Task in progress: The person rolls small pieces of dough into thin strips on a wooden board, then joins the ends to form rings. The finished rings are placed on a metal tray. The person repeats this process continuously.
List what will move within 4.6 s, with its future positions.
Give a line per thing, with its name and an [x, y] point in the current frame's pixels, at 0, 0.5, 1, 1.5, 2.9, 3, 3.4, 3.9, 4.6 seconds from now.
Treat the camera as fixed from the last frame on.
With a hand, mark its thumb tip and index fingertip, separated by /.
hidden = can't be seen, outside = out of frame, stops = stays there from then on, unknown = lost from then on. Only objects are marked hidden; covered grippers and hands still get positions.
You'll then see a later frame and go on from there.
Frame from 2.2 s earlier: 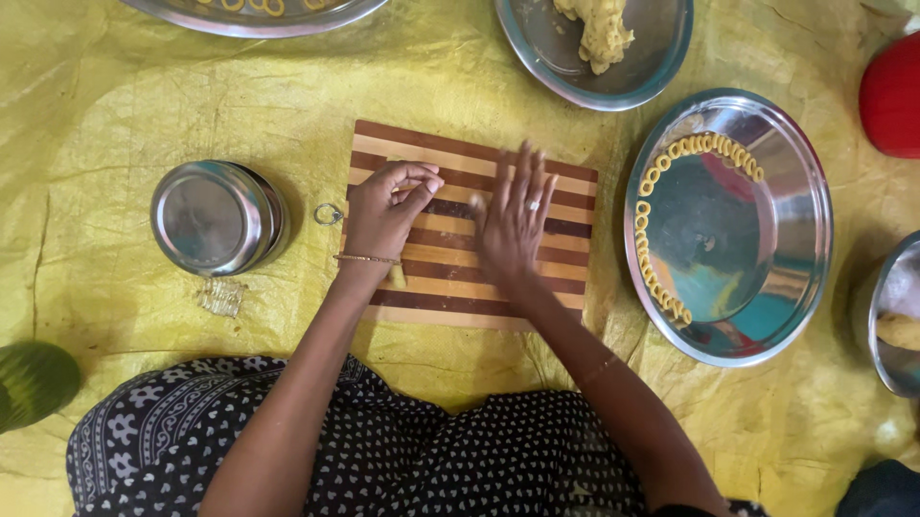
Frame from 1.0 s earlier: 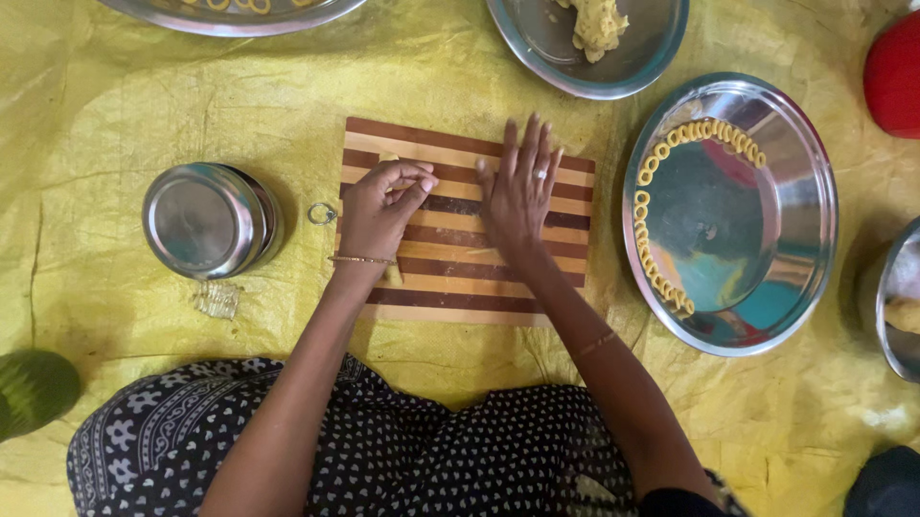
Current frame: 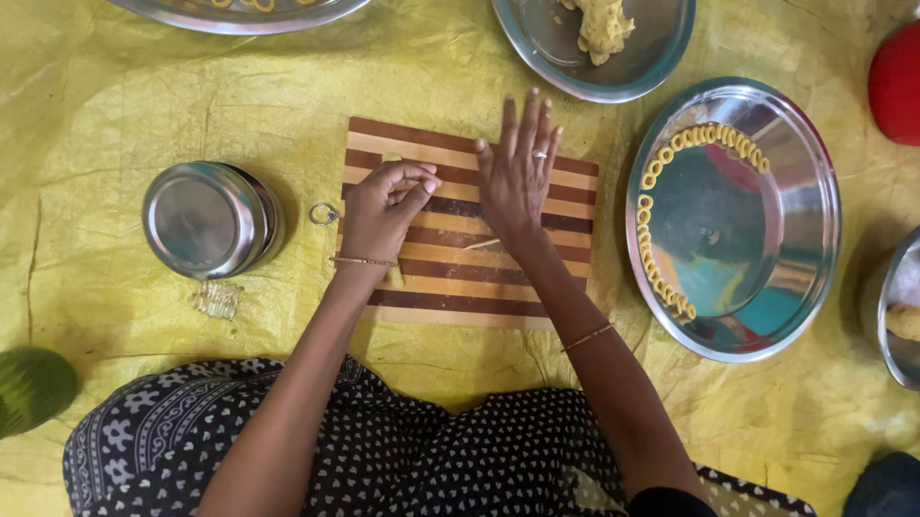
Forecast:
thin dough strip / ring: [486, 244] [495, 247] [504, 250] [521, 218] [581, 291] [580, 291] [575, 303] [582, 310] [594, 318]
left hand: [433, 185]/[434, 180] [437, 183]/[437, 178] [428, 185]/[429, 181] [490, 218]/[487, 216] [552, 287]/[548, 273] [551, 285]/[548, 272] [548, 285]/[551, 275] [560, 301]/[564, 282] [574, 304]/[571, 299]
right hand: [481, 137]/[513, 92] [466, 243]/[485, 197] [520, 154]/[515, 146] [548, 211]/[549, 201] [610, 309]/[603, 290] [606, 318]/[598, 300] [591, 330]/[591, 309] [598, 327]/[599, 303] [609, 325]/[604, 308]

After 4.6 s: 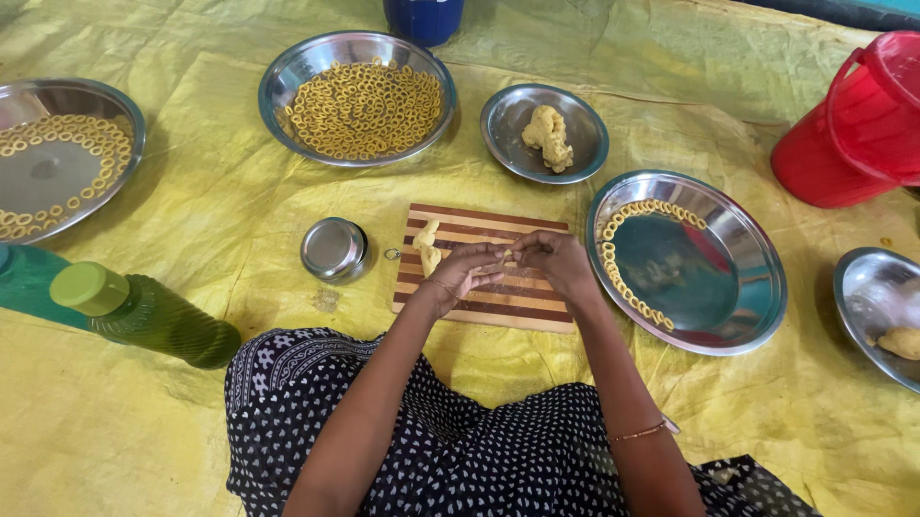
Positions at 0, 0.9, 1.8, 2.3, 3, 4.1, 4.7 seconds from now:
thin dough strip / ring: [509, 254] [504, 247] [501, 246] [502, 249] [496, 245] [496, 247] [493, 235]
left hand: [499, 251]/[503, 256] [489, 241]/[498, 243] [492, 242]/[498, 239] [493, 243]/[499, 241] [487, 240]/[492, 239] [499, 255]/[491, 249] [482, 234]/[487, 233]
right hand: [520, 259]/[515, 251] [520, 247]/[519, 233] [516, 245]/[513, 241] [514, 246]/[512, 243] [508, 243]/[516, 238] [503, 250]/[506, 246] [505, 246]/[508, 226]

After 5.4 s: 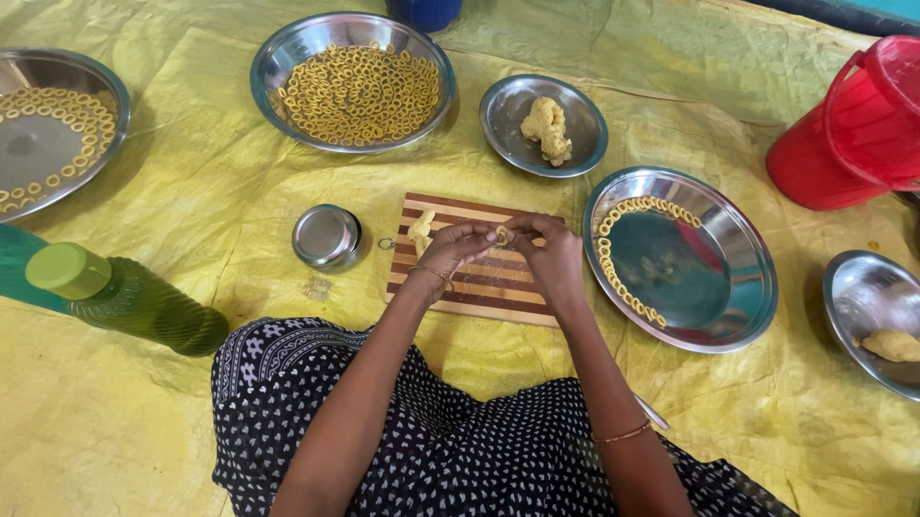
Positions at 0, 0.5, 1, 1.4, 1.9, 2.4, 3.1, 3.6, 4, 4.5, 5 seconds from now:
thin dough strip / ring: [502, 236] [495, 229] [493, 230] [495, 234] [498, 236] [581, 220] [660, 314] [660, 322] [661, 320] [661, 320] [675, 320]
left hand: [493, 235]/[498, 235] [486, 228]/[492, 228] [486, 231]/[490, 223] [488, 227]/[494, 226] [487, 231]/[489, 226] [470, 227]/[470, 227] [462, 217]/[460, 217] [466, 222]/[464, 221] [467, 222]/[464, 222] [466, 223]/[463, 222] [456, 218]/[455, 209]
right hand: [510, 235]/[511, 224] [504, 240]/[506, 214] [502, 240]/[501, 228] [505, 242]/[507, 229] [507, 241]/[511, 229] [608, 226]/[602, 214] [675, 317]/[673, 311] [669, 320]/[665, 313] [675, 315]/[665, 311] [676, 320]/[665, 312] [589, 258]/[583, 254]

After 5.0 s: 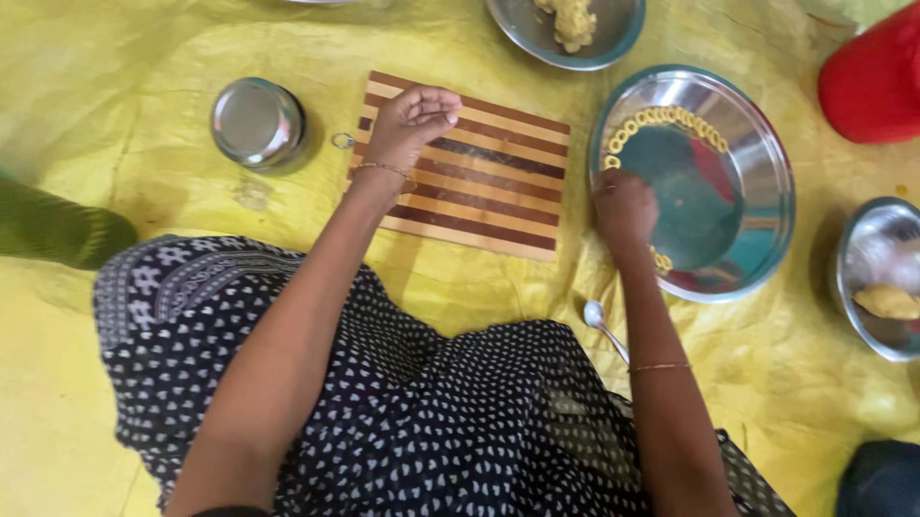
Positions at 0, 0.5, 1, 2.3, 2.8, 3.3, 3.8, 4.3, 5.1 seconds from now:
thick dough roll: hidden [400, 161] [422, 151] [515, 140] [539, 171] [506, 176] stops
left hand: [456, 117]/[457, 103] [392, 118]/[402, 101] [392, 121]/[399, 108] [442, 197]/[427, 111] [429, 171]/[418, 94] [444, 177]/[425, 106] [427, 188]/[430, 126] [438, 178]/[423, 125] [432, 193]/[422, 126]
right hand: [606, 186]/[599, 179] [388, 188]/[423, 169] [418, 163]/[437, 142] [536, 84]/[579, 76] [500, 119]/[540, 104] [470, 168]/[505, 142] stops

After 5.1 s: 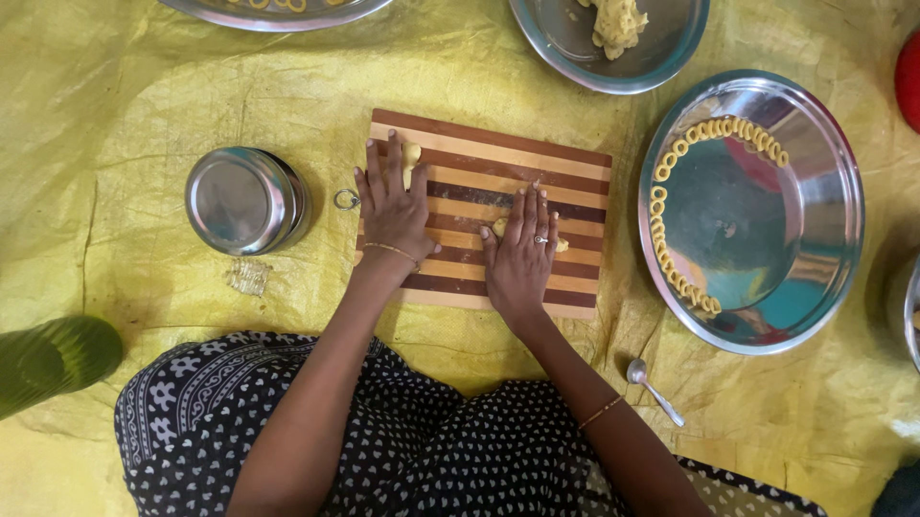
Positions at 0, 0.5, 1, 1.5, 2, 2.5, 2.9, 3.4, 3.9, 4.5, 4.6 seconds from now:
thick dough roll: [529, 236] [529, 235] [527, 234] [550, 185] [528, 243] [511, 263] [525, 242] [537, 196] [540, 228] [512, 235] [530, 234]
striped wooden board: [483, 214] [483, 214] [483, 214] [483, 214] [483, 214] [491, 244] [498, 224] [487, 224] stops
left hand: [436, 249]/[419, 162] [400, 193]/[367, 163] [408, 189]/[360, 129] [416, 242]/[383, 137] [410, 246]/[379, 143] [409, 248]/[373, 147] [418, 245]/[381, 147] [422, 243]/[386, 128] [424, 245]/[391, 137] [468, 237]/[430, 159] [489, 272]/[463, 189]
right hand: [483, 226]/[522, 190] [486, 224]/[523, 190] [480, 225]/[523, 188] [532, 112]/[590, 91] [477, 235]/[514, 192] [536, 276]/[570, 241] [550, 249]/[584, 214] [539, 142]/[585, 112] [517, 201]/[559, 167] [519, 247]/[528, 218] [533, 258]/[537, 235]

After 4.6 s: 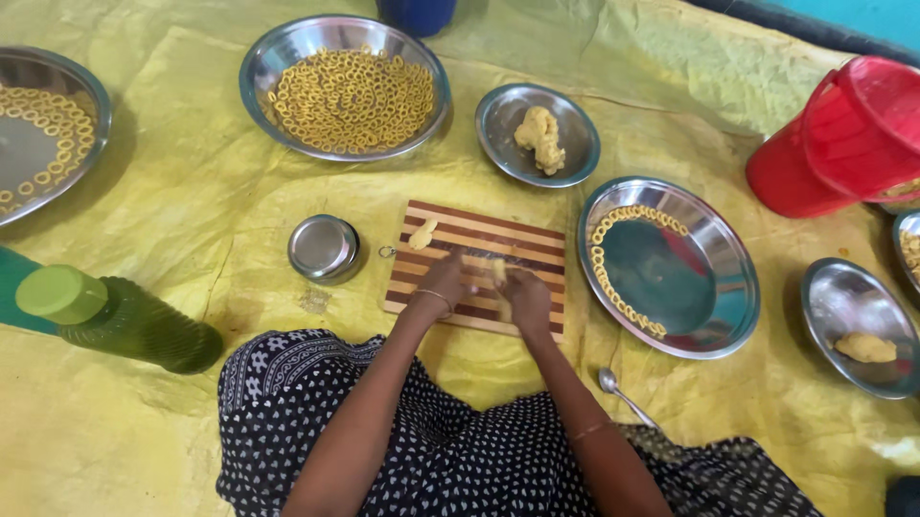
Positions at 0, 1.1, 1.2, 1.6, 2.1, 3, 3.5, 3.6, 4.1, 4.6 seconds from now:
thick dough roll: [499, 270] [524, 276] [523, 279] [498, 289] [497, 304] [495, 307] [497, 304] [497, 309] [510, 291] [528, 283]
left hand: [476, 289]/[460, 245] [488, 284]/[500, 261] [486, 293]/[501, 266] [502, 295]/[513, 301] [505, 291]/[511, 283] [508, 280]/[520, 297] [500, 279]/[509, 289] [511, 289]/[516, 298] [509, 295]/[517, 298] [513, 318]/[520, 315]
right hand: [502, 283]/[503, 272] [561, 284]/[556, 264] [561, 280]/[555, 264] [529, 279]/[530, 254] [523, 277]/[521, 261] [523, 272]/[517, 259] [526, 269]/[520, 254] [524, 270]/[518, 255] [527, 269]/[528, 250] [531, 268]/[536, 248]

